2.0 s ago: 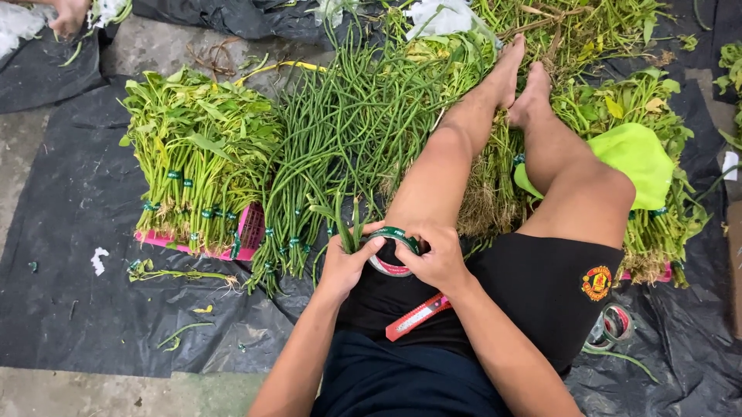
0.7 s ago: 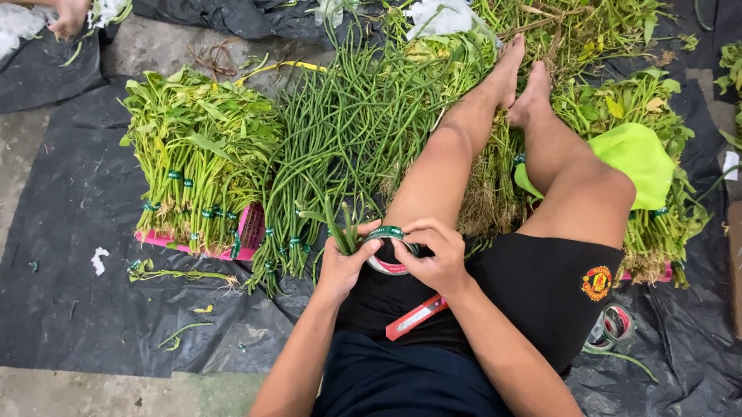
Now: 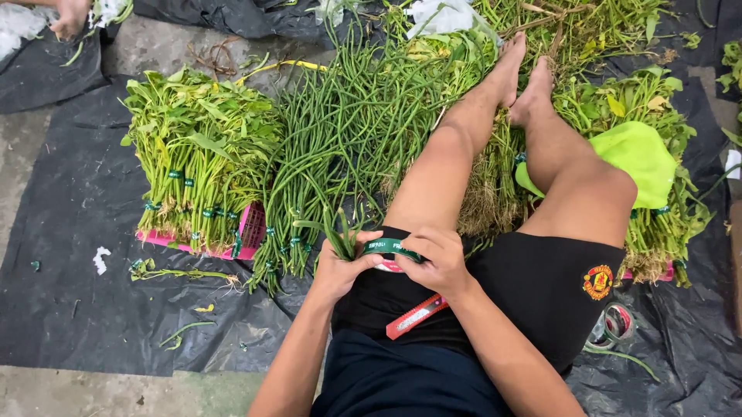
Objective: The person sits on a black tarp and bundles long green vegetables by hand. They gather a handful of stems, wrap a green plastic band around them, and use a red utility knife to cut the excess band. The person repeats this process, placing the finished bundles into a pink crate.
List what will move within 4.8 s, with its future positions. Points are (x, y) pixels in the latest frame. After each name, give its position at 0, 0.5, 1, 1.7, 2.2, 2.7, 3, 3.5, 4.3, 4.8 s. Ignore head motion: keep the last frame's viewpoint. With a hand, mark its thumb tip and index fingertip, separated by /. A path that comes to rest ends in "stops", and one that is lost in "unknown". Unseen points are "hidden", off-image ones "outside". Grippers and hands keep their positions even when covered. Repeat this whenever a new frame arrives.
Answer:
bunch of long green beans: (344, 249) (354, 244) (359, 246) (346, 245) (356, 241) (356, 241) (352, 240) stops
left hand: (389, 262)/(380, 234) (380, 254)/(385, 240) (379, 254)/(383, 255) (373, 252)/(383, 249) (376, 254)/(387, 236) (374, 251)/(383, 237) (374, 244)/(380, 235) (382, 247)/(381, 240) (374, 238)/(370, 229) (385, 243)/(377, 227)
right hand: (398, 243)/(400, 246) (393, 244)/(403, 234) (387, 252)/(396, 238) (392, 246)/(392, 242) (399, 242)/(388, 242) (386, 272)/(385, 238) (393, 240)/(393, 233) (398, 234)/(413, 253) (400, 234)/(405, 232) (403, 230)/(410, 243)

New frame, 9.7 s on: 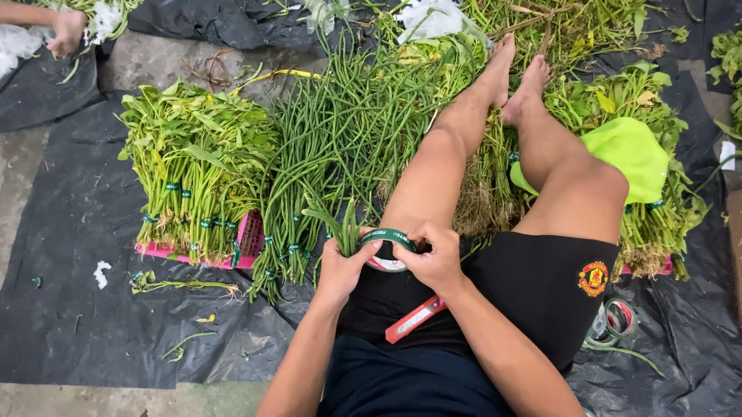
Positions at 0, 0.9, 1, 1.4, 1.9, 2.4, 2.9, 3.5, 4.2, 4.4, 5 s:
bunch of long green beans: (347, 243) (354, 245) (354, 245) (346, 241) (359, 228) (371, 193) (378, 194) stops
green printed tape roll: (387, 249) (391, 247) (391, 248) (390, 246) (398, 234) (401, 193) (411, 197) stops
left hand: (384, 245)/(376, 234) (388, 241)/(382, 245) (387, 242)/(381, 246) (382, 241)/(370, 224) (393, 220)/(384, 211) (387, 187)/(385, 186) (395, 188)/(397, 178) stops
right hand: (393, 239)/(410, 239) (399, 233)/(411, 238) (402, 235)/(410, 238) (400, 234)/(414, 239) (399, 228)/(409, 226) (393, 187)/(398, 190) (404, 190)/(410, 191) (405, 194)/(415, 200) (401, 193)/(421, 216) (400, 194)/(411, 197) (400, 192)/(413, 201)

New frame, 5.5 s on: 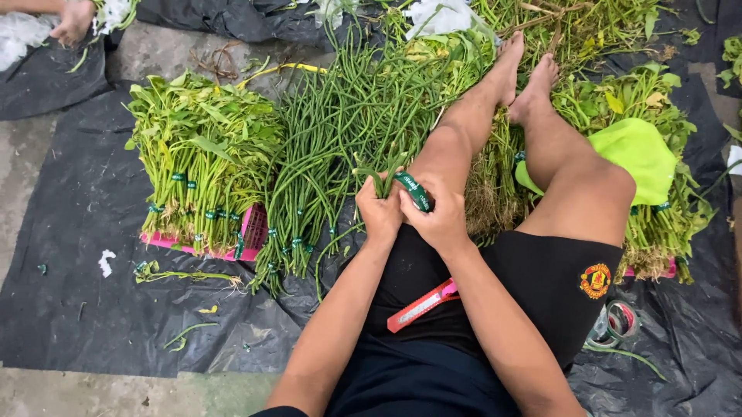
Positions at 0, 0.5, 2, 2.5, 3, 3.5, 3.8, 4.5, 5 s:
bunch of long green beans: (383, 188) (389, 188) (391, 187) (397, 184) (397, 181) (383, 184) (407, 196) (397, 230) (425, 243)
green printed tape roll: (413, 193) (418, 200) (421, 200) (418, 193) (418, 185) (430, 242) (416, 227) (427, 231) (432, 270)
left hand: (400, 183)/(402, 177) (404, 184)/(407, 179) (410, 186)/(408, 179) (415, 181)/(415, 183) (418, 183)/(408, 203) (381, 198)/(395, 185) (388, 196)/(423, 182) (409, 213)/(395, 241) (431, 243)/(408, 259)
right hand: (401, 187)/(416, 180) (430, 192)/(424, 188) (431, 189)/(426, 186) (430, 194)/(429, 196) (433, 203)/(430, 206) (450, 205)/(451, 186) (439, 216)/(434, 195) (426, 199)/(419, 181) (444, 206)/(427, 166)

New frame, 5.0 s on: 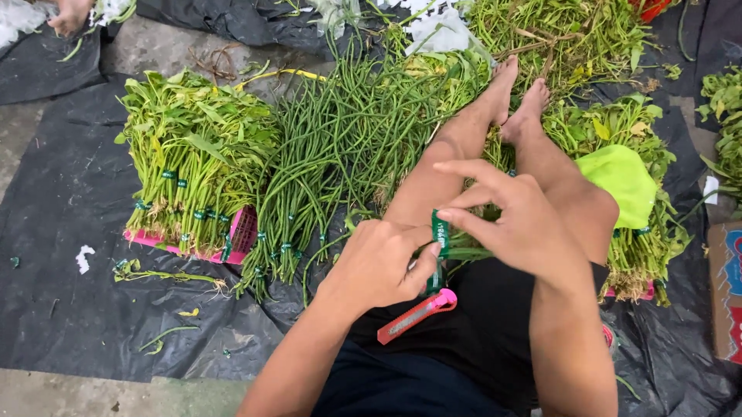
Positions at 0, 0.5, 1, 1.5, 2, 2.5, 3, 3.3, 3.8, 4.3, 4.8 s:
bunch of long green beans: (429, 249) (424, 248) (402, 223) (410, 234) (426, 269) (424, 267) (381, 217) (370, 202) (357, 197) (349, 201) (333, 185)
green printed tape roll: (435, 276) (429, 275) (415, 240) (404, 257) (430, 235) (449, 233) (408, 259) (396, 253) (384, 233) (377, 232) (356, 197)
red utility knife: (416, 316) (416, 316) (416, 316) (416, 316) (416, 316) (416, 316) (416, 316) (416, 316) (416, 316) (416, 318) (452, 247)
left hand: (435, 249)/(410, 264) (422, 243)/(434, 237) (398, 218)/(408, 224) (406, 228)/(419, 239) (422, 266)/(433, 271) (424, 273)/(418, 261) (369, 234)/(388, 212) (361, 203)/(376, 214) (343, 198)/(366, 211) (355, 213)/(348, 186) (334, 192)/(336, 175)
right hand: (449, 215)/(436, 175) (452, 207)/(444, 141) (452, 256)/(437, 247) (403, 290)/(389, 278) (434, 240)/(420, 256) (476, 257)/(450, 247) (425, 305)/(428, 289) (410, 282)/(412, 284) (407, 270)/(410, 245) (435, 327)/(426, 307) (461, 265)/(449, 256)

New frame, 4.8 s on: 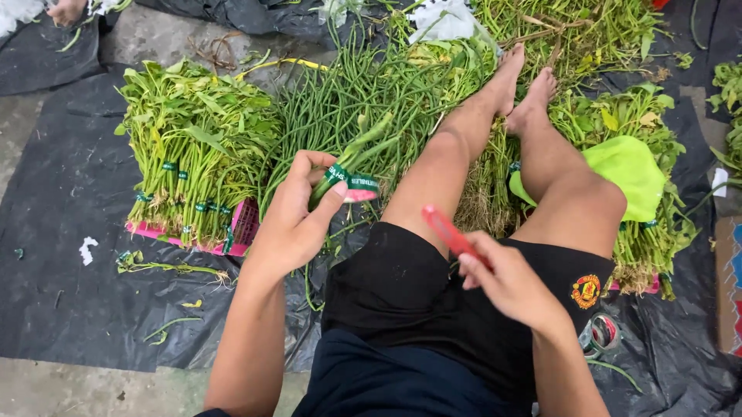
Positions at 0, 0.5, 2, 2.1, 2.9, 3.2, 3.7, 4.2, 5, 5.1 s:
bunch of long green beans: (336, 176) (340, 172) (381, 194) (384, 193) (392, 208) (390, 207) (396, 215) (401, 219) (395, 226) (392, 223)
green printed tape roll: (359, 189) (363, 194) (393, 210) (396, 213) (396, 244) (397, 222) (403, 234) (416, 203) (473, 215) (487, 224)
red utility knife: (457, 240) (467, 219) (451, 229) (455, 232) (456, 260) (456, 257) (445, 264) (461, 257) (485, 245) (528, 233)
left hand: (337, 184)/(339, 166) (341, 178)/(345, 175) (370, 197)/(378, 188) (375, 203)/(377, 194) (382, 206)/(390, 203) (376, 204)/(386, 201) (388, 221)/(392, 214) (390, 226)/(397, 218) (387, 229)/(391, 226) (381, 226)/(388, 217)
right hand: (466, 258)/(454, 249) (482, 242)/(463, 233) (459, 249)/(455, 218) (465, 254)/(465, 220) (438, 275)/(450, 264) (456, 277)/(439, 261) (451, 276)/(458, 252) (464, 266)/(470, 246) (483, 265)/(495, 259) (494, 253)/(508, 266)

